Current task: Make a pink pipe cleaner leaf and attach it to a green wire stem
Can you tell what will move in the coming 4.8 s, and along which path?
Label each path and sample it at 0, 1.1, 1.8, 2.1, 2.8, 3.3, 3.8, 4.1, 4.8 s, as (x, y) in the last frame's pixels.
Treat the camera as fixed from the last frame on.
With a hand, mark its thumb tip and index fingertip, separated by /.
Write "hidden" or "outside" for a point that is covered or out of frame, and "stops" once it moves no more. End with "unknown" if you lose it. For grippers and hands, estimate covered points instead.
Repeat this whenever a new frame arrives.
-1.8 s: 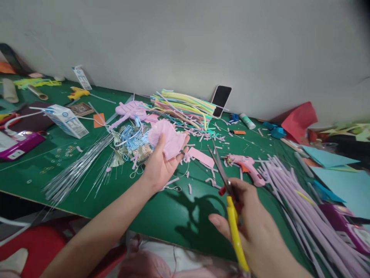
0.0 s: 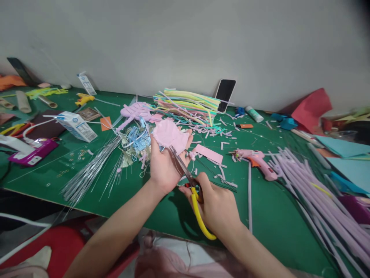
small pink pipe cleaner leaf on green wire: (170, 137) (169, 137) (181, 127) (202, 135) (205, 139) (209, 141) (212, 144) stops
scissors with red and yellow handles: (193, 185) (224, 172) (237, 178) stops
left hand: (157, 130)/(181, 121) (155, 124)/(178, 120) (169, 101)/(194, 111) (192, 126)/(195, 144) (193, 151)/(189, 156) stops
right hand: (189, 185)/(195, 187) (223, 165)/(222, 162) (211, 125)/(208, 136) (217, 139)/(216, 149) (217, 143)/(219, 150) (224, 152)/(225, 161) (224, 159)/(225, 166) (229, 158)/(230, 167) (314, 270)/(303, 265)

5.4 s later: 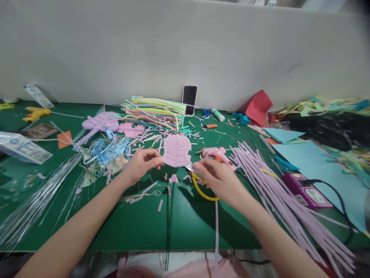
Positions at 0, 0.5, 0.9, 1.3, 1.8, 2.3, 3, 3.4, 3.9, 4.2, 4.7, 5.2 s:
small pink pipe cleaner leaf on green wire: (177, 151) (173, 156) (174, 153) (205, 163) (183, 148) (178, 162) (178, 158) (176, 156) (185, 132) (180, 120) (179, 123) (179, 124)
large lilac pipe cleaner leaf with rim: (102, 122) (102, 122) (102, 122) (102, 122) (102, 122) (102, 122) (101, 123) (93, 101) (154, 108) (164, 124) (166, 128) (166, 129)
left hand: (163, 161)/(160, 166) (171, 164)/(165, 172) (163, 152)/(170, 166) (181, 168)/(182, 161) (162, 147)/(166, 151) (171, 159)/(167, 164) (99, 120)/(97, 120) (98, 122)/(97, 124) (164, 141)/(164, 148) (177, 155)/(177, 162) (178, 157)/(180, 167) (177, 159)/(179, 168)
right hand: (193, 165)/(196, 175) (181, 162)/(182, 173) (185, 159)/(183, 166) (200, 151)/(188, 157) (195, 146)/(186, 154) (179, 161)/(178, 168) (177, 169)/(176, 168) (179, 165)/(177, 165) (197, 143)/(196, 144) (193, 129)/(195, 133) stops

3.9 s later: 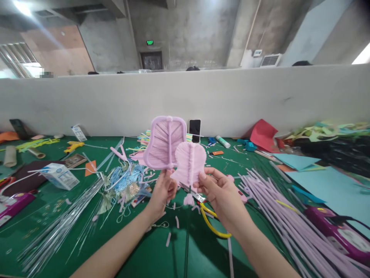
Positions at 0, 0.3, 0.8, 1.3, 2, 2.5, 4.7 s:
small pink pipe cleaner leaf on green wire: (190, 163) (186, 153) (185, 155) (186, 156) (199, 156) (210, 153) (190, 165)
large lilac pipe cleaner leaf with rim: (165, 142) (173, 154) (175, 158) (175, 158) (170, 153) (175, 152) (128, 149)
left hand: (173, 170)/(173, 176) (185, 183)/(185, 190) (186, 185)/(189, 195) (185, 187)/(188, 196) (176, 177)/(180, 184) (175, 177)/(180, 181) (132, 159)/(133, 165)
right hand: (199, 174)/(201, 173) (197, 161)/(199, 163) (195, 161)/(198, 163) (195, 161)/(198, 162) (208, 162)/(212, 164) (217, 160)/(217, 164) (197, 170)/(201, 172)

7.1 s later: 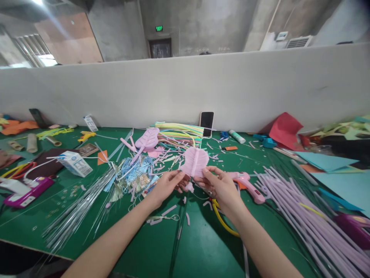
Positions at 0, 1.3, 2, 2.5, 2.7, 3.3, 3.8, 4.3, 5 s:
small pink pipe cleaner leaf on green wire: (195, 163) (191, 175) (188, 180) (192, 177) (191, 178) (188, 180) stops
left hand: (186, 172)/(188, 180) (186, 176)/(186, 185) (184, 178)/(181, 184) (167, 167)/(164, 182) (179, 174)/(178, 178) (183, 178)/(178, 184) (180, 180)/(181, 180) (181, 180)/(179, 182) (179, 179)/(177, 182)
right hand: (200, 168)/(205, 170) (193, 172)/(189, 177) (195, 172)/(194, 180) (199, 170)/(201, 180) (198, 171)/(198, 179) (194, 172)/(194, 182) (191, 173)/(192, 182) (194, 175)/(194, 184) (191, 175)/(189, 182)

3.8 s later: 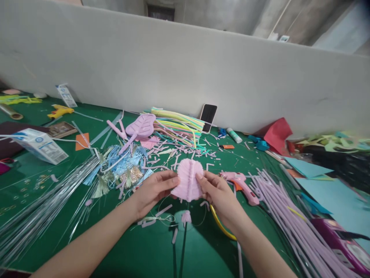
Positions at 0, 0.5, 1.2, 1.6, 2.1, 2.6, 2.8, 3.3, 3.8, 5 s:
small pink pipe cleaner leaf on green wire: (188, 180) (189, 181) (188, 180) (189, 181) (192, 176) (182, 164) stops
left hand: (182, 180)/(181, 179) (182, 180)/(179, 181) (180, 178)/(177, 182) (182, 179)/(178, 181) (186, 181)/(181, 179) (179, 171)/(173, 172) (179, 172)/(173, 171) (180, 171)/(172, 171) (181, 172)/(174, 172) (187, 188)/(183, 190)
right hand: (195, 173)/(194, 182) (197, 176)/(195, 184) (194, 176)/(189, 182) (194, 176)/(189, 182) (201, 172)/(198, 180) (188, 191)/(188, 194) (186, 197)/(186, 197) stops

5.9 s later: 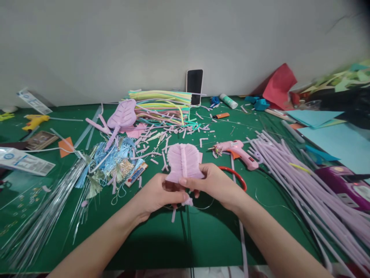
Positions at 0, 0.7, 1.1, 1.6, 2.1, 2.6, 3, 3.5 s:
small pink pipe cleaner leaf on green wire: (184, 163) (184, 162) (184, 159) (193, 157) (181, 165) stops
left hand: (191, 197)/(190, 194) (191, 196)/(181, 201) (189, 193)/(191, 190) (163, 211)/(159, 205) (152, 167)/(149, 167) (142, 153)/(143, 155) (169, 174)/(170, 177) (133, 149)/(130, 149)
right hand: (178, 181)/(182, 183) (182, 186)/(185, 188) (182, 186)/(185, 187) (190, 183)/(199, 184) (184, 184)/(192, 190) (195, 174)/(194, 169) (184, 178)/(178, 179) (180, 181)/(177, 178)

